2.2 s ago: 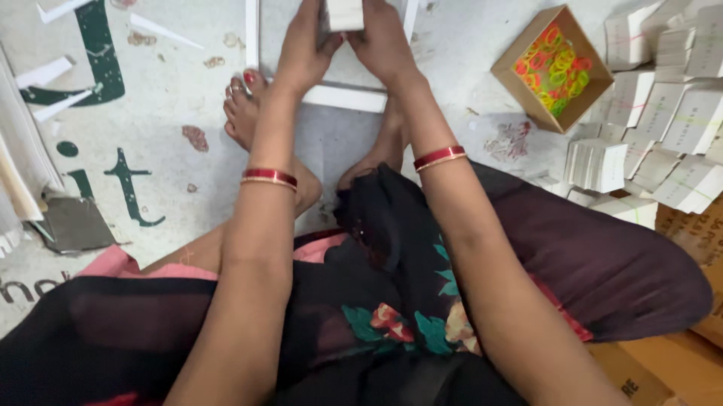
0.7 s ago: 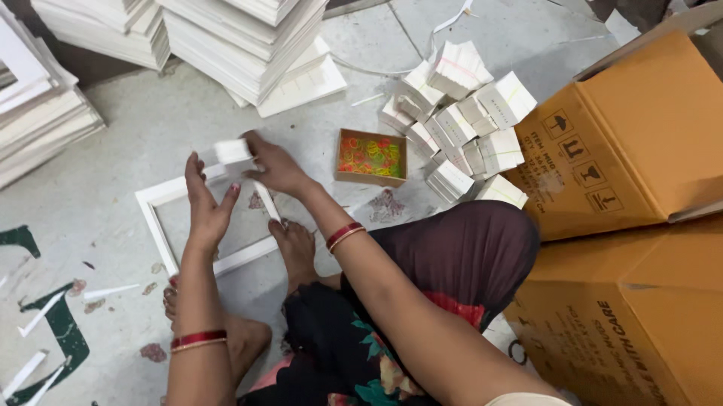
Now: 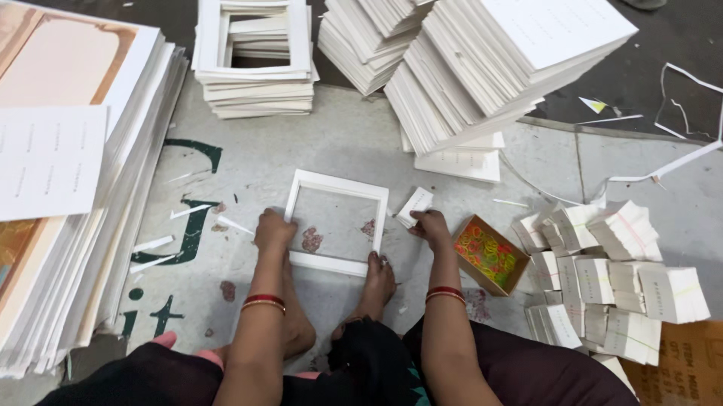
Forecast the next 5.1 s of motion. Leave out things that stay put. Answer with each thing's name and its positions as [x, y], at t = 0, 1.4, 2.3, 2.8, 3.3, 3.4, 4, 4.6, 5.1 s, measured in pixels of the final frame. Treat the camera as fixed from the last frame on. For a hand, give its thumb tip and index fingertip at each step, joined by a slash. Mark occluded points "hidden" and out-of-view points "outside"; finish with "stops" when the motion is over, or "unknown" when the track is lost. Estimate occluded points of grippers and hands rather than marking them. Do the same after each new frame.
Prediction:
white paper offcut frame: [336, 222] [341, 197] [255, 25] [256, 34] stops
batch of printed die-cut card sheets: [559, 20] [559, 20] [559, 20] [559, 20] [559, 20] [559, 20] [559, 20] [559, 20] [537, 6]
left hand: [296, 220]/[272, 213] [291, 196]/[276, 187] [206, 35]/[194, 15] [220, 68]/[187, 45] [339, 127]/[331, 106] [363, 87]/[356, 75] [504, 86]/[527, 41] [514, 86]/[518, 57] [516, 65]/[516, 55]
right hand: [409, 209]/[412, 213] [364, 214]/[371, 213] [315, 40]/[321, 52] [326, 58]/[338, 75] [526, 120]/[507, 120] [566, 112]/[543, 113] [562, 82]/[529, 92] [559, 98]/[527, 99] [556, 88]/[528, 89]

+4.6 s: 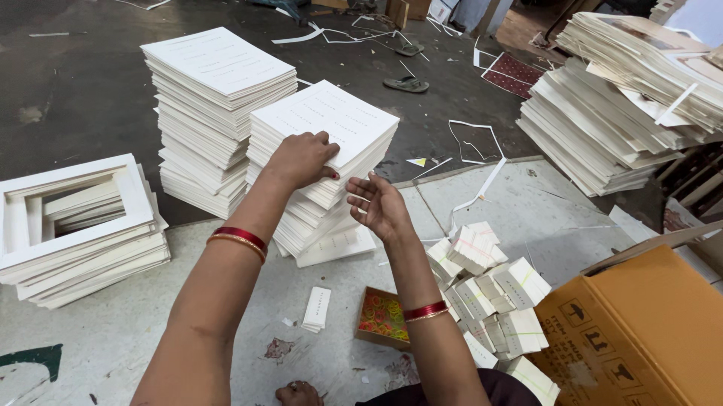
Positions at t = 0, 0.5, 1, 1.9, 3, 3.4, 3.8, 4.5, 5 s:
batch of printed die-cut card sheets: [325, 121] [325, 119] [325, 124] [282, 179] [210, 384] [210, 394] stops
left hand: [336, 177]/[329, 155] [332, 160]/[329, 153] [330, 169]/[325, 157] [162, 164]/[246, 148] [179, 383]/[164, 379] [181, 384]/[155, 378] [154, 337]/[157, 365] [154, 338]/[168, 358] [137, 340]/[167, 367]
right hand: [373, 174]/[352, 181] [367, 167]/[350, 174] [362, 140]/[345, 152] [342, 218]/[334, 199] [261, 386]/[273, 368] [266, 395]/[281, 356] [215, 312]/[232, 313] [157, 341]/[195, 353] [158, 349]/[199, 357]

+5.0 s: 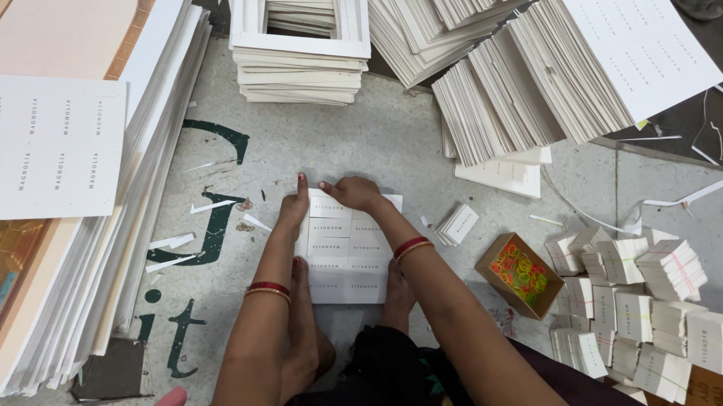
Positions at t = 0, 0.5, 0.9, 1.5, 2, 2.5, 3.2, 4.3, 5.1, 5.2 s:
left hand: [306, 168]/[311, 199] [310, 173]/[317, 200] [310, 173]/[316, 199] [311, 176]/[327, 200] [311, 174]/[319, 200] [315, 176]/[313, 188] [327, 181]/[320, 187] [312, 178]/[310, 198] stops
right hand: [317, 185]/[340, 207] [317, 182]/[336, 204] [314, 187]/[338, 206] [325, 182]/[339, 195] [349, 193]/[360, 194] [332, 190]/[344, 171] [341, 207]/[345, 179] [319, 185]/[338, 194] [323, 187]/[336, 202] [323, 186]/[335, 202]

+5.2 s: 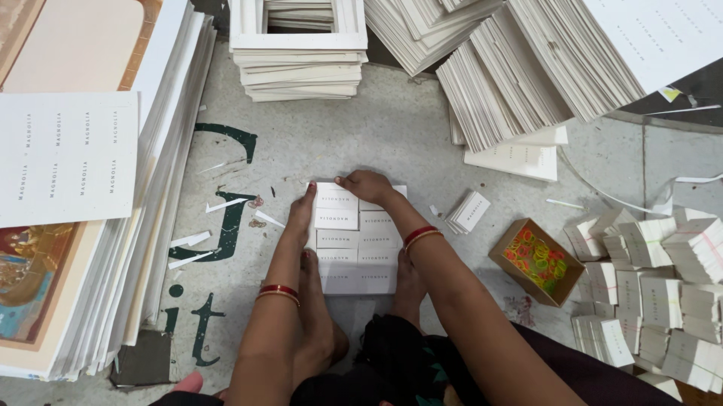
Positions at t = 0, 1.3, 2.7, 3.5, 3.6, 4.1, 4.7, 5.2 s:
batch of printed die-cut card sheets: [357, 239] [360, 232] [354, 229] [340, 235] [341, 235] stops
left hand: [316, 175]/[325, 193] [318, 184]/[323, 201] [368, 180]/[341, 164] [253, 199]/[264, 207] [261, 203]/[268, 208] [276, 192]/[283, 191] [303, 204]/[286, 200] [327, 191]/[315, 176]
right hand: [331, 179]/[345, 193] [320, 235]/[335, 195] [389, 212]/[405, 217] [393, 174]/[394, 195] [384, 176]/[392, 192] [382, 185]/[382, 194] [382, 184]/[378, 195] [352, 168]/[358, 162]

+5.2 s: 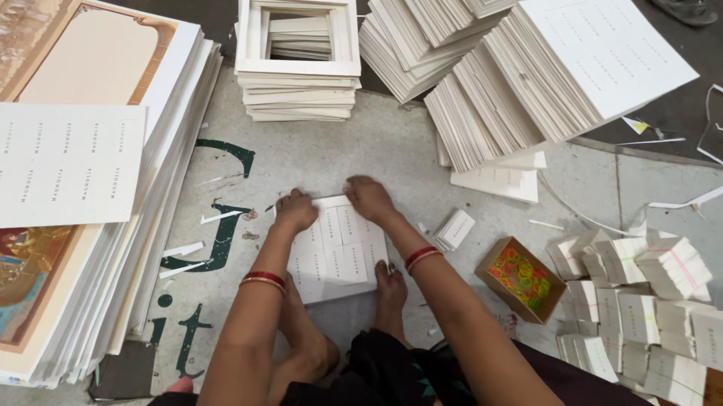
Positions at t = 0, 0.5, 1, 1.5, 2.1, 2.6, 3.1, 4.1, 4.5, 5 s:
small stack of white cards: hidden hidden hidden hidden hidden hidden [335, 232] [329, 229] [328, 233] [407, 187]
left hand: [319, 207]/[308, 194] [335, 192]/[323, 203] [346, 186]/[331, 208] [351, 201]/[329, 209] [342, 199]/[339, 204] [340, 200]/[335, 205] [345, 201]/[334, 214] [347, 198]/[336, 211] [348, 198]/[337, 218] [348, 198]/[341, 223]
right hand: [344, 186]/[349, 181] [333, 187]/[348, 206] [333, 189]/[344, 203] [343, 178]/[346, 185] [331, 231]/[327, 214] [333, 222]/[329, 217] [331, 224]/[330, 209] [331, 227]/[329, 213] [334, 243]/[331, 228] [411, 178]/[414, 170]

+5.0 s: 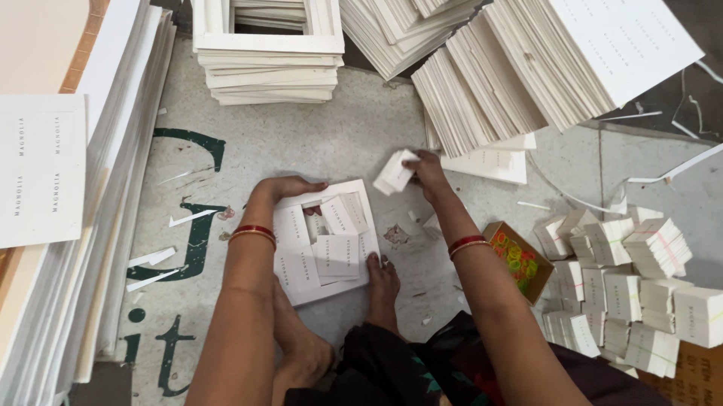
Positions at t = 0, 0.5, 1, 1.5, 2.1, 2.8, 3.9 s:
small stack of white cards: [395, 171] [400, 190] stops
right hand: [399, 161]/[401, 152] [342, 204]/[339, 180] [336, 221]/[331, 189] [332, 220]/[336, 193] [339, 261]/[329, 242] [336, 225]/[327, 200] [342, 184]/[341, 190]

